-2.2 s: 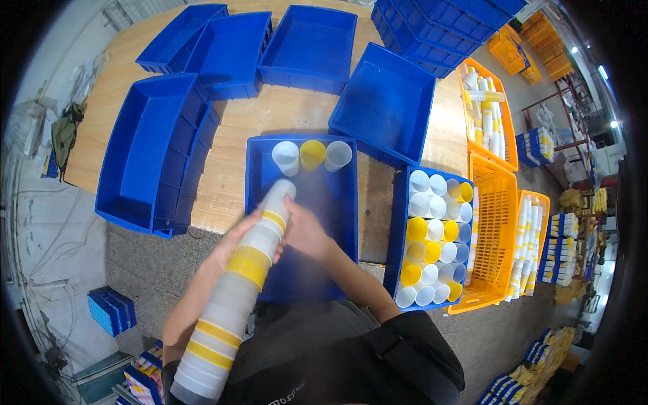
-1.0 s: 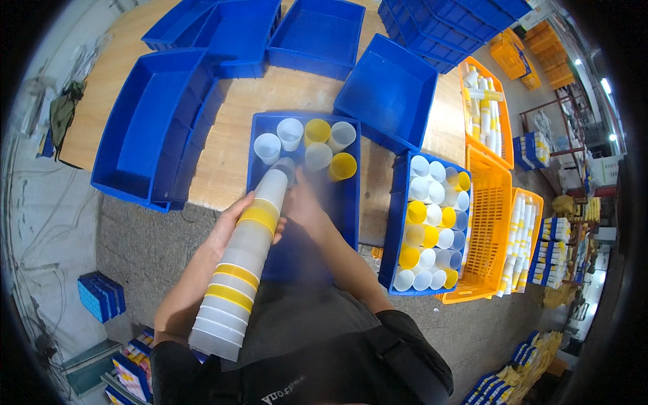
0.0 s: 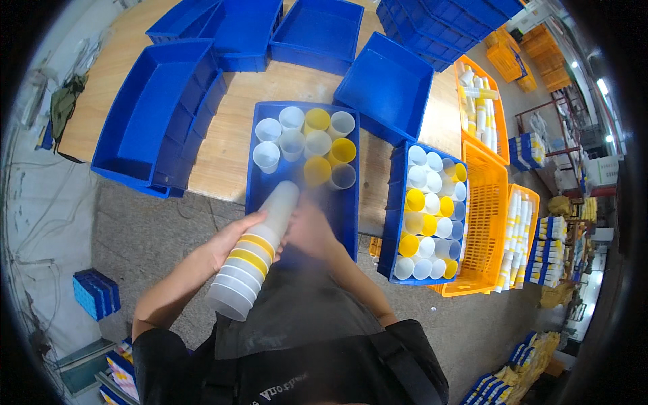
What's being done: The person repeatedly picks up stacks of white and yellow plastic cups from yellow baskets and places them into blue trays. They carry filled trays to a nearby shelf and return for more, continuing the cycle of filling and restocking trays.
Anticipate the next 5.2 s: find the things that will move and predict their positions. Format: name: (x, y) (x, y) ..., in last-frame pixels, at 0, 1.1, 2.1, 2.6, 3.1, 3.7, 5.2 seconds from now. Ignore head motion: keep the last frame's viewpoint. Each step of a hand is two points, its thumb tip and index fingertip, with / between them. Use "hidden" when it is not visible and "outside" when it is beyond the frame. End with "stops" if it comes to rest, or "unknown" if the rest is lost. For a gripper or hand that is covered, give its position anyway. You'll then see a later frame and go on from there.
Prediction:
stack of white and yellow cups: (255, 248) (274, 257) (267, 274) (306, 314) (256, 262) (279, 267) hidden
yellow plastic cup: hidden hidden (261, 199) (261, 199) (270, 197) (314, 222) (314, 222)
left hand: (265, 208)/(284, 225) (281, 236)/(289, 249) (263, 273)/(276, 274) (279, 323)/(294, 296) (229, 263)/(229, 257) (246, 268)/(265, 253) (371, 230)/(376, 213)
right hand: (297, 190)/(278, 194) (299, 217)/(282, 223) (273, 241)/(261, 250) (279, 236)/(276, 221) (266, 224)/(273, 220) (301, 273)/(303, 237) (435, 251)/(439, 253)

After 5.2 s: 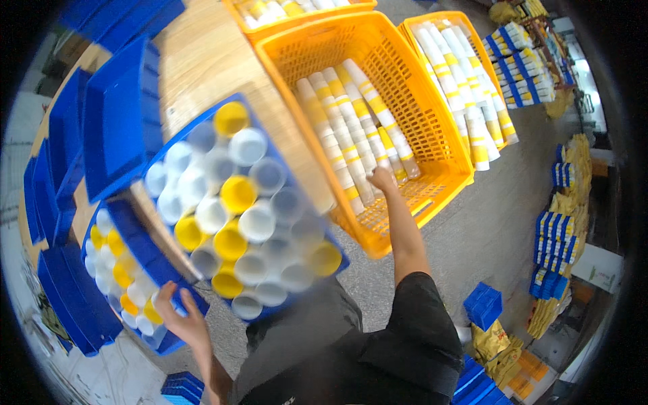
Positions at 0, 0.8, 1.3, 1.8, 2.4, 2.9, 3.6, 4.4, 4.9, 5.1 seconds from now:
stack of white and yellow cups: (330, 145) (318, 160) (339, 192) outside outside outside outside (124, 346) (101, 199) (81, 209)
blue plastic tray: (132, 275) (132, 275) (132, 275) (132, 275) (132, 275) (132, 275) (132, 275) (132, 275) (157, 262) (160, 270)
left hand: (185, 295)/(169, 284) (259, 266)/(230, 244) (176, 310)/(150, 287) (129, 374)/(131, 360) outside outside/(170, 388) outside/(149, 372) (88, 316)/(93, 301) (178, 337)/(182, 323) (170, 336)/(174, 324)
right hand: (363, 175)/(372, 172) (340, 199)/(350, 192) (406, 222)/(415, 196) outside (149, 357)/(138, 333) (179, 379)/(154, 386) (173, 369)/(142, 374) (127, 353)/(135, 345) (110, 232)/(110, 230) (135, 324)/(115, 305)

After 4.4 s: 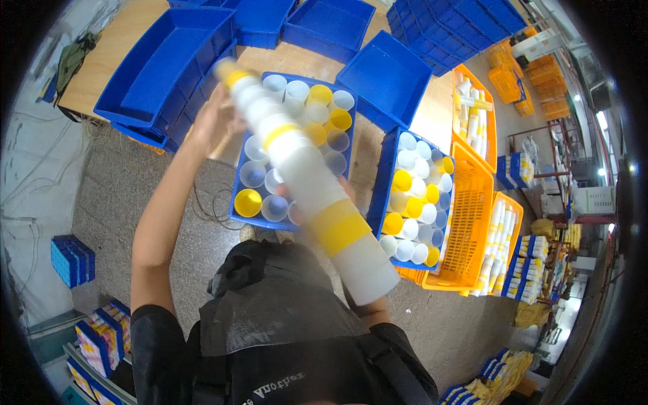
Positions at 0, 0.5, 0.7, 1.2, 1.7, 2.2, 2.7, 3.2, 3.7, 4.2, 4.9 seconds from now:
stack of white and yellow cups: (299, 167) (386, 103) (358, 77) stops
blue plastic tray: (297, 152) (297, 159) (287, 165) (169, 247) (118, 280) (109, 262) (103, 250) (102, 256) (104, 256) (104, 262) (116, 286)
green air blow gun: hidden hidden hidden (136, 60) (136, 60) (76, 109) (53, 235) (50, 215) (45, 222) (44, 244) (74, 305)
left hand: (223, 97)/(235, 100) (271, 221)/(273, 216) (254, 213)/(250, 209) (128, 287)/(129, 275) (121, 315)/(123, 316) (102, 290)/(110, 299) (98, 279)/(103, 297) (101, 289)/(108, 294) (105, 290)/(112, 295) (104, 290)/(111, 309) (119, 320)/(127, 325)
right hand: (315, 176)/(285, 179) (382, 122)/(355, 113) (258, 167)/(261, 134) (137, 178)/(137, 159) (141, 83)/(148, 79) (93, 112)/(92, 111) (72, 227)/(77, 218) (62, 205)/(68, 198) (56, 212)/(62, 205) (57, 231)/(63, 225) (84, 287)/(84, 275)

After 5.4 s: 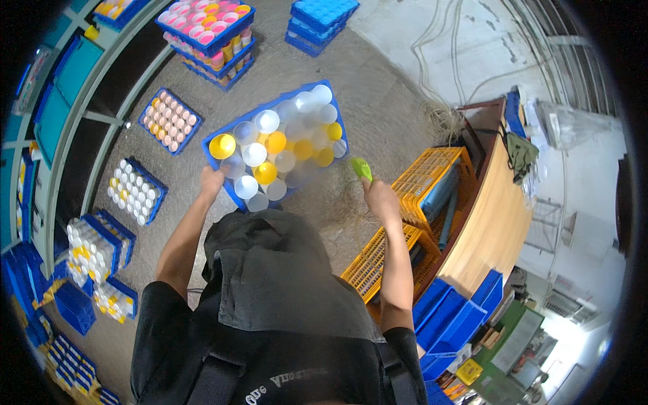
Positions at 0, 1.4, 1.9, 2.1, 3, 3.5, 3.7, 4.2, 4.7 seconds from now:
blue plastic tray: (278, 146) (128, 149) (77, 159) (57, 146) hidden hidden hidden hidden hidden
blue plastic tray: hidden hidden hidden hidden outside outside outside (311, 390) (260, 336)
green air blow gun: (361, 170) (127, 122) (142, 128) (153, 156) (236, 364) (212, 365) (214, 378) (245, 394) (263, 385)
left hand: (226, 166)/(222, 169) (106, 186)/(108, 190) (84, 203)/(85, 199) (60, 177)/(66, 175) (233, 222)/(231, 219) (300, 385)/(299, 374) outside/(309, 397) (305, 368)/(307, 358) (223, 298)/(218, 285)
right hand: (361, 179)/(370, 187) (140, 137)/(161, 134) (153, 140)/(170, 142) (164, 166)/(179, 168) (225, 350)/(228, 350) (206, 353)/(196, 351) (207, 367)/(196, 363) (240, 385)/(231, 383) (260, 376)/(266, 373)

